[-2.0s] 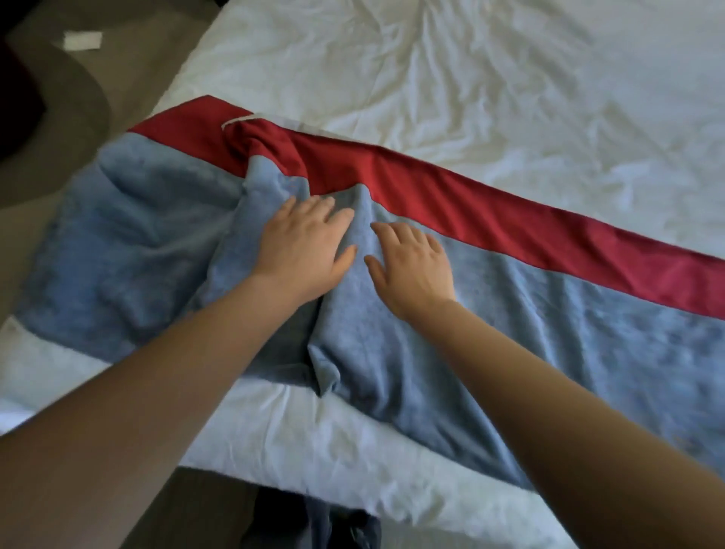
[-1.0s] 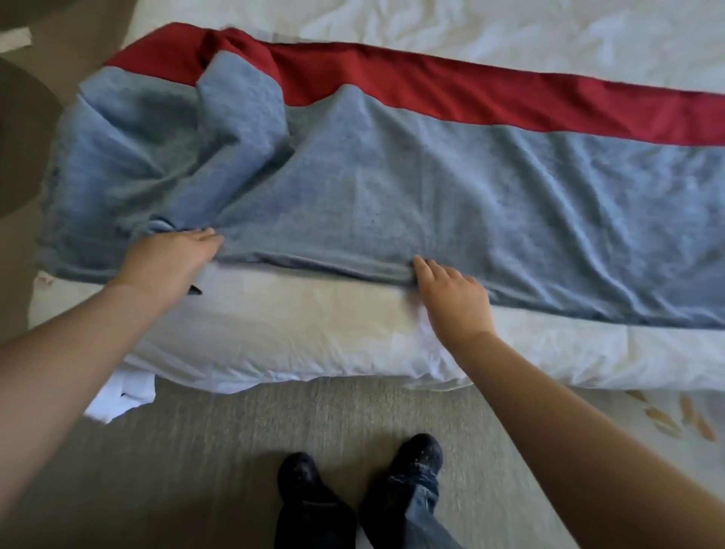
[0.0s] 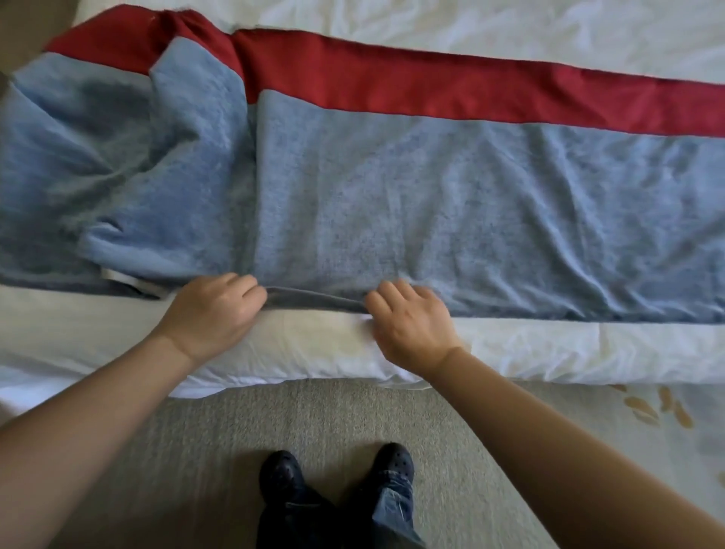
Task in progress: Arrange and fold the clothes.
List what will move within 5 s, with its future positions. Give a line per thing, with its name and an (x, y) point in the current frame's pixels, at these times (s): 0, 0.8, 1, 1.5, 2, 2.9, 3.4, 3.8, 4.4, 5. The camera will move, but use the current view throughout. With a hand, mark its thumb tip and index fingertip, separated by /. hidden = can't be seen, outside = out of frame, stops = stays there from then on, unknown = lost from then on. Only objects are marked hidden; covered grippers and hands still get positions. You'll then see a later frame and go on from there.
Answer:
blue-gray bed runner with red stripe: (419, 187) (384, 189) (379, 183) (379, 183) (376, 173) (374, 162) (350, 138) (333, 146) (216, 170) (177, 147)
left hand: (241, 298)/(242, 309) (194, 284)/(202, 287) (196, 192)/(210, 191) (262, 53)/(268, 52) (259, 63)/(261, 54) (255, 20)/(253, 20) outside (182, 68)/(190, 54) (66, 75)/(83, 52) outside
right hand: (388, 312)/(380, 309) (366, 288)/(371, 291) (372, 223)/(379, 230) (352, 71)/(354, 74) (351, 57)/(349, 57) (363, 38)/(360, 39) (299, 1)/(312, 3) (183, 84)/(200, 76) (109, 41)/(91, 4) (10, 37)/(19, 48)

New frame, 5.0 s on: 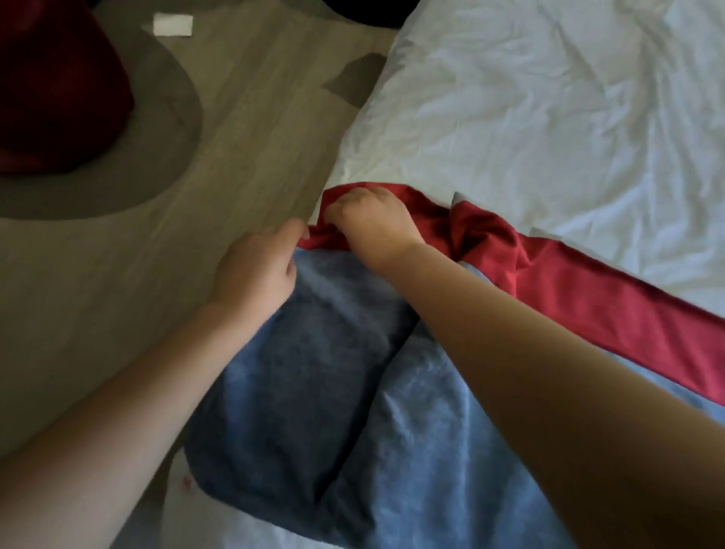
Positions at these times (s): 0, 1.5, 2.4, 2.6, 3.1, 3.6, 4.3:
blue-gray bed runner with red stripe: (464, 396) (410, 388) (360, 374) (379, 367) (401, 364) (404, 386) (440, 391)
left hand: (287, 255)/(300, 231) (206, 375)/(210, 342) (147, 361)/(144, 334) (222, 346)/(203, 357) (255, 334)/(252, 340) (151, 329)/(160, 336) (250, 318)/(253, 314)
right hand: (333, 217)/(327, 216) (324, 188)/(311, 171) (221, 266)/(206, 255) (250, 295)/(248, 285) (273, 281)/(274, 289) (256, 288)/(248, 284) (285, 287)/(296, 280)

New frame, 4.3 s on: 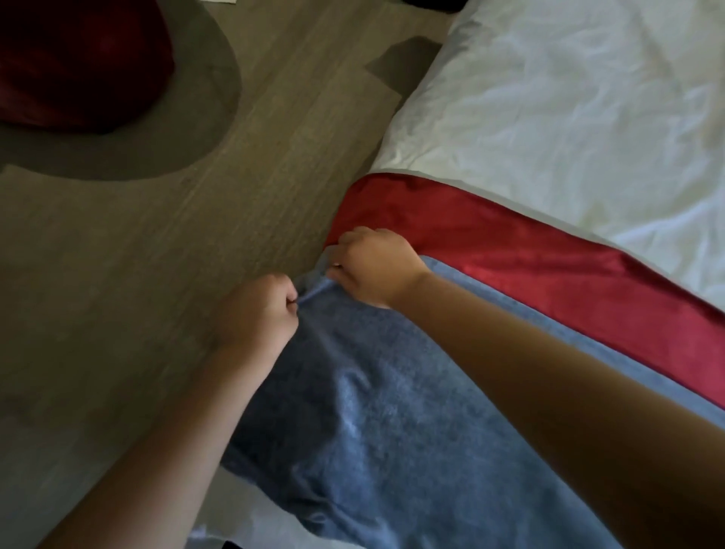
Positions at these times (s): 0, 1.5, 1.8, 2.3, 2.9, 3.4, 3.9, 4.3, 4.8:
blue-gray bed runner with red stripe: (476, 391) (490, 359) (492, 352) (542, 377) (561, 387) (580, 397) (584, 404) (627, 456) (627, 456)
left hand: (290, 296)/(292, 292) (412, 154)/(417, 149) (404, 143)/(411, 145) (549, 204)/(553, 197) (573, 208)/(568, 209) (621, 233)/(610, 237) (630, 248)/(625, 250) (674, 295)/(644, 256) (554, 505)/(515, 433)
right hand: (330, 267)/(339, 262) (494, 173)/(492, 173) (513, 179)/(507, 178) (610, 250)/(621, 238) (629, 237)/(631, 241) (699, 280)/(681, 277) (720, 299)/(708, 299) outside (573, 478)/(580, 444)

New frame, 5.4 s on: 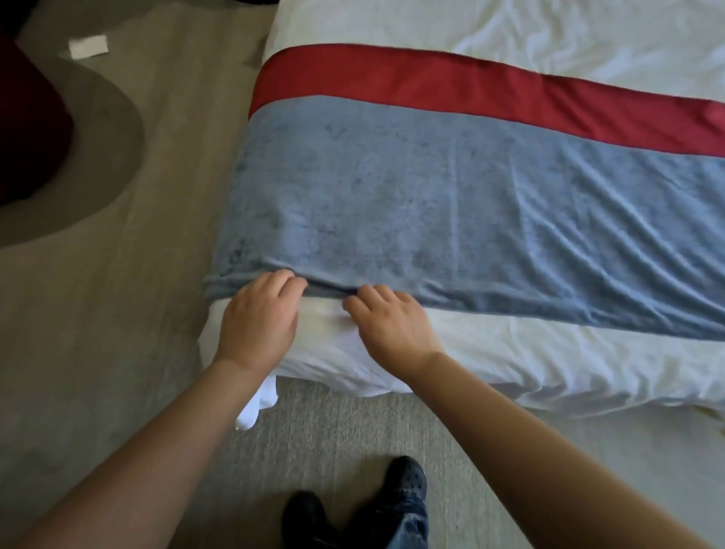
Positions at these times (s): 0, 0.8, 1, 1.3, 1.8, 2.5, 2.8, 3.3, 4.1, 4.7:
blue-gray bed runner with red stripe: (498, 198) (457, 193) (456, 193) (426, 190) (409, 190) (396, 183) (392, 177) (410, 209) (410, 209) (380, 191)
left hand: (284, 306)/(297, 291) (227, 322)/(235, 314) (232, 318)/(244, 312) (244, 307)/(255, 306) (232, 315)/(247, 306) (229, 321)/(236, 316) (231, 298)/(238, 292) (282, 257)/(233, 241) (253, 101)/(262, 99) (275, 53)/(276, 51)
right hand: (375, 315)/(359, 311) (353, 319)/(348, 316) (315, 285)/(332, 294) (266, 251)/(261, 234) (258, 251)/(244, 242) (239, 241)/(241, 240) (231, 227)/(224, 215) (254, 186)/(240, 163) (297, 75)/(289, 64) (318, 45)/(316, 50)

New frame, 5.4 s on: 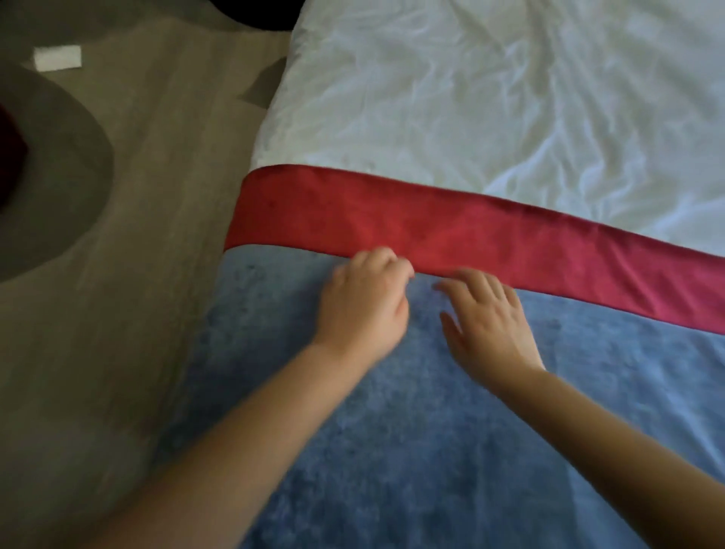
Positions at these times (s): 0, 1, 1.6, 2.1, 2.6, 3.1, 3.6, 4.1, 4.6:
blue-gray bed runner with red stripe: (453, 379) (580, 448) (561, 450) (555, 441) (529, 359) (519, 351) (552, 358) (580, 361) (624, 361)
left hand: (394, 294)/(404, 280) outside outside (449, 451)/(446, 433) (496, 217)/(497, 203) (479, 190)/(476, 190) (557, 216)/(545, 208) (596, 226)/(583, 215) (617, 225)/(612, 225)
right hand: (448, 318)/(442, 288) outside outside (582, 410)/(587, 429) (557, 224)/(548, 214) (550, 205)/(539, 205) (616, 232)/(604, 226) (640, 234)/(640, 230) (687, 242)/(679, 239)

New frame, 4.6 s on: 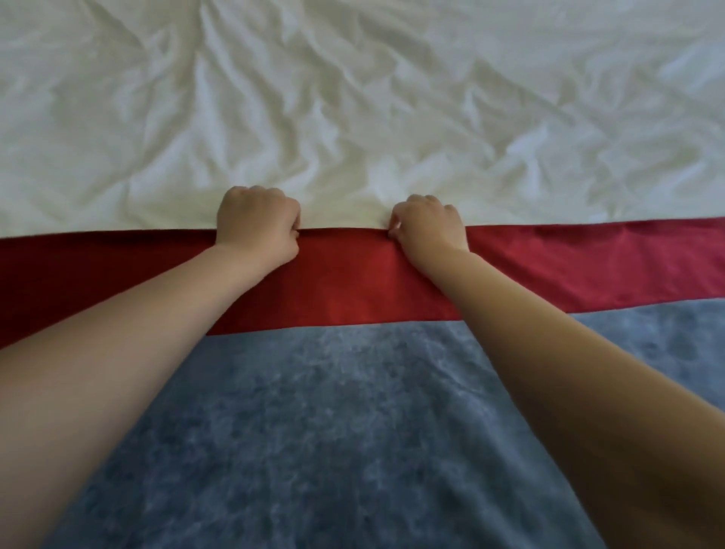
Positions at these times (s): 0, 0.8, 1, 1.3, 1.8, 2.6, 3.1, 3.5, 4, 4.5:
blue-gray bed runner with red stripe: (362, 379) (493, 375) (503, 383) (518, 374) (602, 365) (647, 350) outside outside outside outside
left hand: (290, 223)/(292, 223) (434, 221)/(432, 219) (472, 217)/(465, 218) (499, 216)/(491, 216) (576, 222)/(560, 220) (608, 214)/(603, 215) outside outside outside outside
right hand: (393, 222)/(394, 218) (523, 223)/(521, 221) (571, 225)/(562, 220) (593, 215)/(592, 215) (637, 218)/(631, 217) (707, 211)/(705, 212) outside outside outside outside

